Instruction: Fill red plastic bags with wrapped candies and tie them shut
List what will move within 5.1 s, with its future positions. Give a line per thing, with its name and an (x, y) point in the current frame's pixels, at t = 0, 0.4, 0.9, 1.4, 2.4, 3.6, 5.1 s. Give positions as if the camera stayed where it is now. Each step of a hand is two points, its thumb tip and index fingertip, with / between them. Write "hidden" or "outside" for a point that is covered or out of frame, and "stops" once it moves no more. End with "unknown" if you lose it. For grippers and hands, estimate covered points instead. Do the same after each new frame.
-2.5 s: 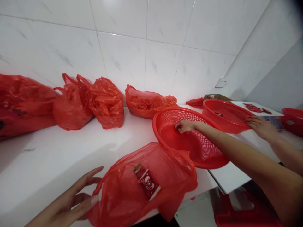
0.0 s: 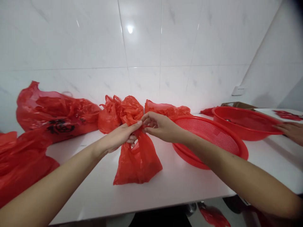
red plastic bag: (138, 159) (137, 161) (143, 166) (139, 160) (145, 162) (139, 157) (12, 199)
left hand: (142, 121)/(138, 133) (144, 142)/(147, 145) (133, 141)/(134, 144) (120, 141)/(121, 148) (134, 149)/(137, 148) (136, 136)/(141, 139) (15, 141)/(15, 158)
right hand: (147, 127)/(143, 121) (148, 130)/(142, 127) (147, 139)/(150, 148) (146, 143)/(149, 146) (153, 146)/(152, 146) (141, 133)/(143, 137) (148, 150)/(150, 151)

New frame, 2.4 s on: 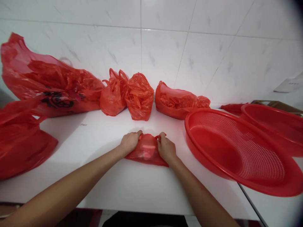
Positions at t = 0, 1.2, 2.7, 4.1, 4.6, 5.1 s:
red plastic bag: (147, 150) (141, 149) outside (104, 125) stops
red plastic colander basket: (240, 150) (240, 150) (240, 150) (240, 150) (243, 150) outside
red plastic colander basket: (277, 126) (277, 126) (277, 126) (277, 126) (300, 113) outside
left hand: (137, 139)/(141, 138) (142, 132)/(147, 135) outside (159, 117)/(159, 114) (207, 136)/(198, 133) (239, 147)/(236, 142)
right hand: (159, 140)/(158, 139) (150, 127)/(150, 132) (154, 148)/(156, 148) (285, 131)/(294, 127) unknown

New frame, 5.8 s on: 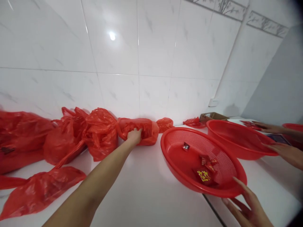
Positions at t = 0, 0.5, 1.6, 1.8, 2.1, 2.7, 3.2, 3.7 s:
red plastic bag: hidden (139, 130) (134, 151) (134, 153) (121, 201) outside outside outside
left hand: (143, 134)/(142, 130) (140, 127)/(139, 125) unknown
right hand: (227, 200)/(234, 182) (150, 168)/(147, 164) (148, 148)/(151, 146) (173, 137)/(177, 136) (156, 155)/(159, 150) (180, 203)/(176, 197) outside outside

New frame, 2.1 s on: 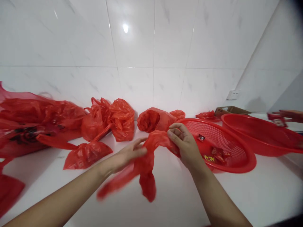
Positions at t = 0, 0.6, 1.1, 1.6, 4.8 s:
red plastic bag: (144, 161) (150, 180) outside outside (165, 181)
red and yellow candy packet: (209, 158) (209, 158) (209, 158) (209, 158) (212, 147)
left hand: (146, 149)/(152, 144) (137, 160)/(138, 164) (132, 189)/(128, 197) outside (133, 170)/(133, 158)
right hand: (171, 132)/(172, 130) (188, 164)/(186, 162) (178, 211)/(178, 216) (188, 216)/outside (207, 152)/(212, 151)

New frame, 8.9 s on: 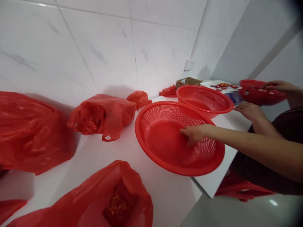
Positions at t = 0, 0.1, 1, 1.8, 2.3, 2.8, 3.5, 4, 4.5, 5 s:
bunch of red wrapped candies: (188, 140) (189, 143) outside hidden hidden hidden hidden hidden hidden hidden
right hand: (190, 145)/(182, 138) (191, 146)/(181, 140) outside unknown

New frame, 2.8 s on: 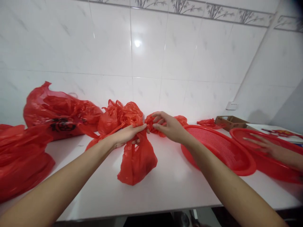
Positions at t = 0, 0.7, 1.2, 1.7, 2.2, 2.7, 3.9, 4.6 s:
red plastic bag: (137, 159) (143, 155) (141, 165) (139, 164) (138, 160) (146, 159) (148, 164) (148, 162)
left hand: (149, 124)/(149, 133) (145, 141)/(148, 141) (133, 146)/(139, 146) (137, 147)/(142, 148) (127, 147)/(129, 153) (132, 153)/(136, 152) (136, 160)/(134, 164) (134, 158)/(132, 164)
right hand: (155, 124)/(153, 121) (152, 128)/(146, 125) (163, 136)/(163, 143) (148, 137)/(143, 139) (150, 141)/(147, 143) (154, 142)/(153, 142) (160, 144)/(159, 144) (164, 146)/(164, 148)

